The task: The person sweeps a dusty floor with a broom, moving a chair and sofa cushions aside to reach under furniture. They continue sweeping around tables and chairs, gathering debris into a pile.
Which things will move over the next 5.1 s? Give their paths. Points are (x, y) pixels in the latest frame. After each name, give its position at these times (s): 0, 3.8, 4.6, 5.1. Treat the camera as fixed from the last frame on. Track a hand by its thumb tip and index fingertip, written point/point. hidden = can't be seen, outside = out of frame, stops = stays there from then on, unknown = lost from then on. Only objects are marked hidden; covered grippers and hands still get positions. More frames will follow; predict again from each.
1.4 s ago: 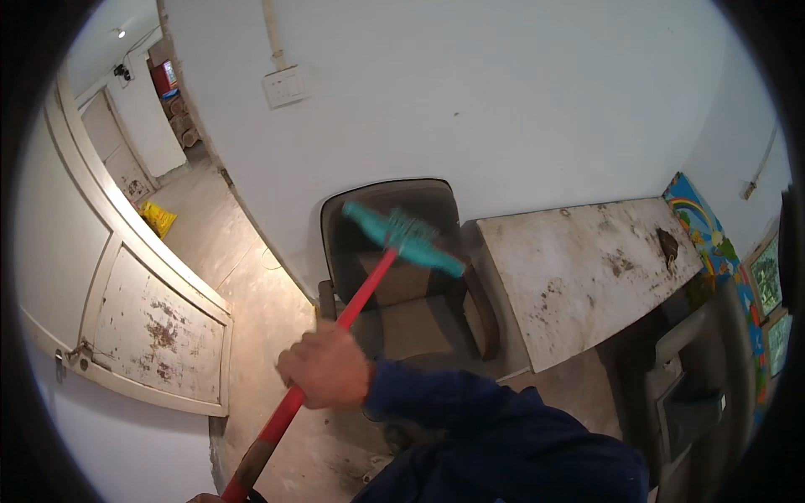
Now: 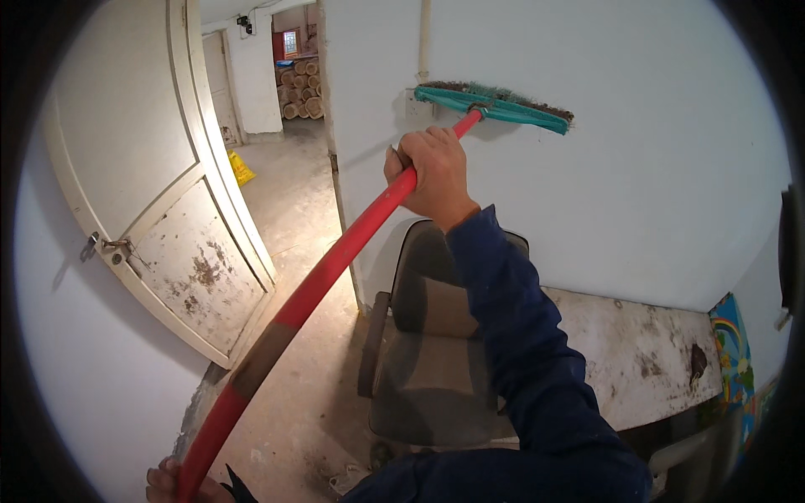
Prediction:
broom with red handle and teal head: (384, 207) hidden (366, 52) (375, 50)
left hand: outside/(151, 496) (148, 235)/(157, 220) (280, 148)/(287, 146) (354, 71)/(362, 65)

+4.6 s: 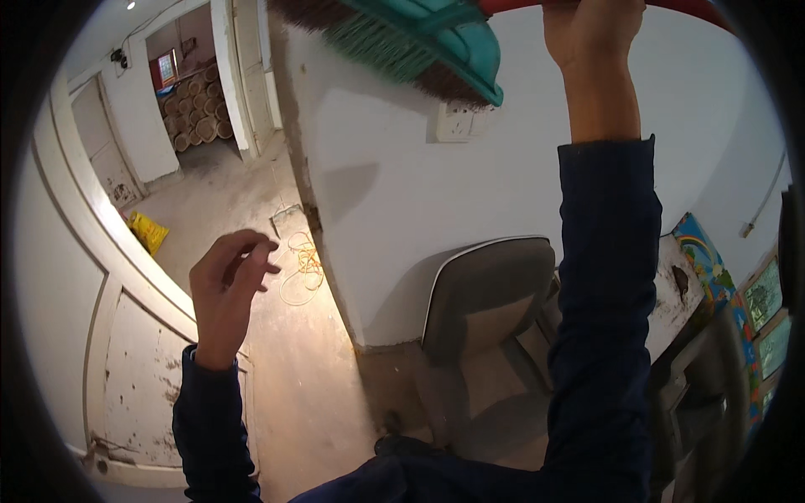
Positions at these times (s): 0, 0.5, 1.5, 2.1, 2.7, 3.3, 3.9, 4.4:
broom with red handle and teal head: (440, 31) (441, 28) (383, 4) (456, 59) (638, 110) (638, 126) (639, 206) (593, 314)
left hand: (262, 247)/(267, 235) (366, 65)/(357, 54) (327, 74)/(301, 52) (347, 170)/(342, 149) (390, 212)/(394, 209) (371, 230)/(376, 231) (373, 283)/(379, 286) (388, 305)/(391, 309)

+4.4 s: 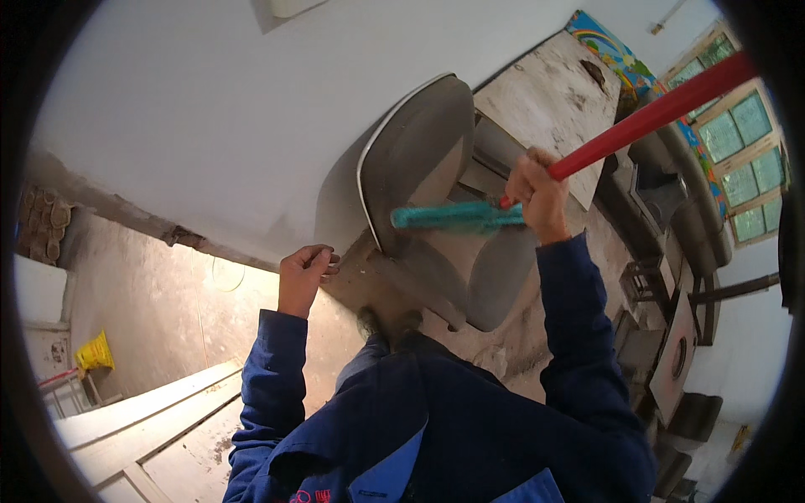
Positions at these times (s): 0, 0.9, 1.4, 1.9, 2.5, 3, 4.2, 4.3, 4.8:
broom with red handle and teal head: (572, 163) (584, 263) (612, 322) (629, 316) (633, 326) (636, 381) (566, 353) (582, 343) (583, 335)
gray office swivel chair: (447, 195) (447, 195) (459, 207) (486, 238) (467, 298) (476, 311) (476, 311) (487, 318) (491, 331)
left hand: (326, 252)/(330, 250) (339, 212)/(327, 206) (361, 162)/(353, 177) (411, 265)/(393, 281) (461, 402)/(444, 395) (401, 388)/(389, 359) (349, 310)/(348, 298) (356, 322)/(366, 306) (349, 333)/(379, 320)
right hand: (520, 156)/(533, 176) (540, 251)/(542, 269) (584, 301)/(581, 319) (603, 305)/(596, 320) (618, 305)/(611, 314) (621, 363)/(614, 373) (549, 368)/(546, 362) (559, 358)/(554, 350) (562, 352)/(554, 345)

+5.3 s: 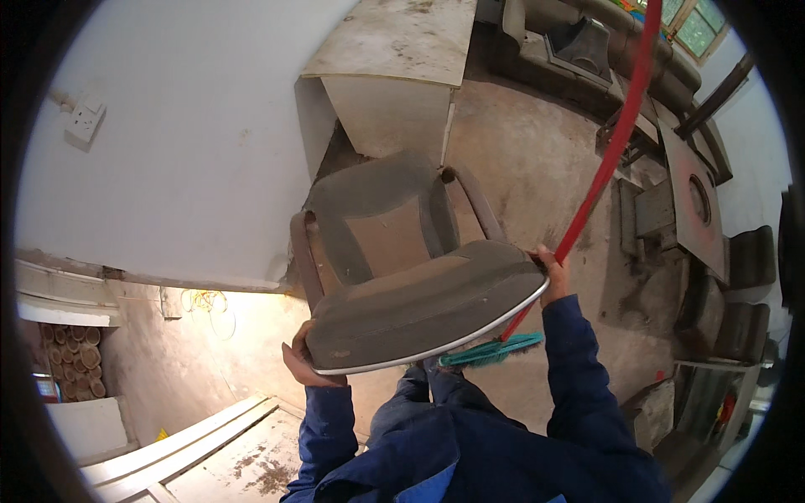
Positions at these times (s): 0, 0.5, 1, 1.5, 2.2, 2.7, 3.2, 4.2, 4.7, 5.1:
broom with red handle and teal head: (579, 220) (593, 187) (521, 99) (575, 251) (464, 352) (417, 380) (405, 380) (449, 380) (460, 337) (479, 324)
gray office swivel chair: (405, 270) (397, 264) (405, 180) (397, 152) (385, 139) (377, 134) (369, 127) (377, 144) (377, 169) (393, 187)
left hand: (283, 347)/(309, 326) (245, 326)/(283, 305) (346, 157)/(319, 114) (328, 63)/(306, 57) (346, 24)/(320, 17) (344, 18)/(314, 12) (331, 12)/outside (324, 31)/(297, 27) (257, 92)/(245, 84) (249, 133)/(234, 108)
right hand: (540, 247)/(533, 249) (562, 202)/(549, 220) (509, 83)/(503, 117) (551, 244)/(541, 259) (468, 299)/(472, 291) (412, 334)/(414, 329) (399, 330)/(402, 324) (440, 337)/(440, 335) (456, 288)/(456, 287) (467, 269)/(469, 267)

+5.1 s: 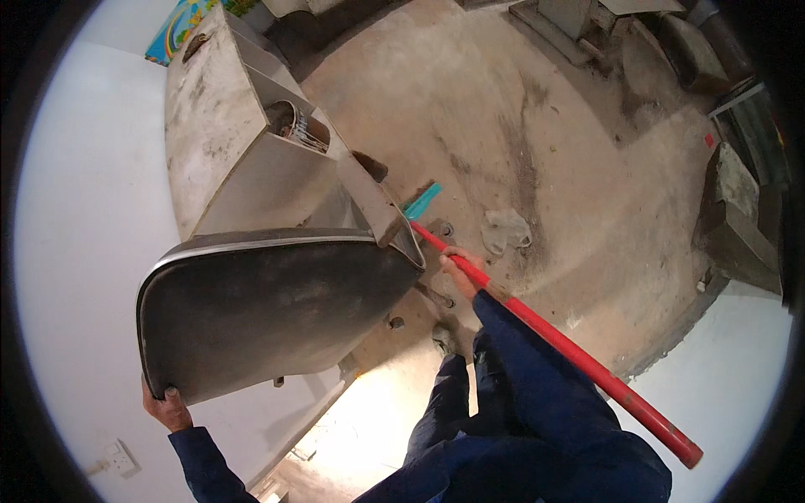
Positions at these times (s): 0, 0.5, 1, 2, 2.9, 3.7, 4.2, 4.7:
broom with red handle and teal head: (501, 296) (534, 268) (552, 227) (519, 239) (387, 172) (323, 139) (314, 146) (285, 133)
gray office swivel chair: (283, 302) (299, 310) (284, 299) (266, 285) (320, 292) (315, 277) (309, 279) (272, 244)
left hand: (169, 386)/(154, 364) (191, 405)/(162, 371) (191, 385)/(162, 357) (178, 315)/(150, 308) (191, 306)/(160, 298) (213, 317)/(171, 318) (224, 337)/(178, 337) (204, 303)/(161, 302)
right hand: (443, 258)/(443, 252) (478, 238)/(479, 235) (517, 217)/(507, 217) (505, 185)/(506, 197) (413, 132)/(406, 138) (373, 114)/(365, 127) (345, 109)/(345, 123) (318, 103)/(320, 118)

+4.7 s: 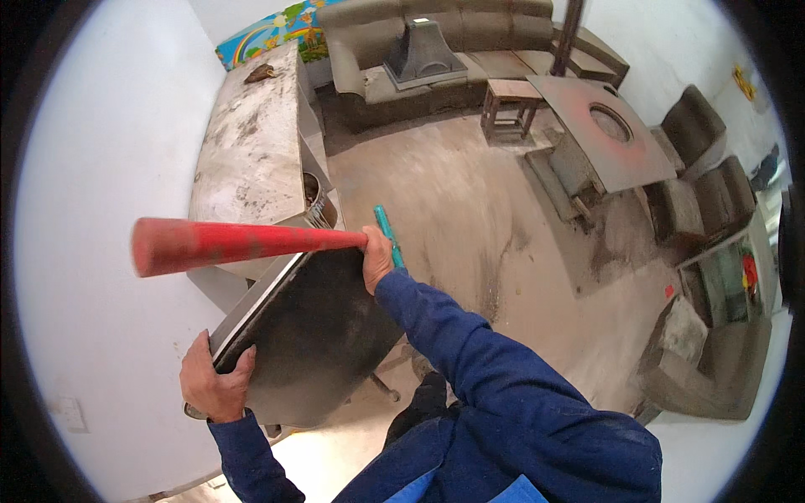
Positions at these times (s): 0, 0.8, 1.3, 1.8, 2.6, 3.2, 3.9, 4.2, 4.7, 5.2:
broom with red handle and teal head: (333, 239) (385, 196) (460, 175) (542, 147) (641, 198) (560, 183) (496, 115) (512, 125) (512, 127) (508, 151)
gray office swivel chair: (308, 327) (301, 302) (325, 301) (422, 220) (498, 140) (438, 113) (376, 104) (375, 115) (392, 110) (392, 110)
left hand: (243, 349)/(204, 333) (223, 414)/(213, 388) (252, 401)/(246, 380) (343, 232)/(317, 242) (456, 62)/(444, 64) (390, 54)/(396, 59) (292, 117)/(309, 116) (291, 138)/(307, 140) (323, 187)/(338, 198) (420, 244)/(429, 252)
right hand: (367, 230)/(362, 238) (383, 213)/(370, 223) (435, 187)/(404, 200) (524, 152)/(499, 159) (614, 183)/(599, 172) (533, 179)/(522, 176) (486, 119)/(476, 127) (497, 117)/(491, 122) (491, 120)/(487, 126) (487, 158)/(486, 170)

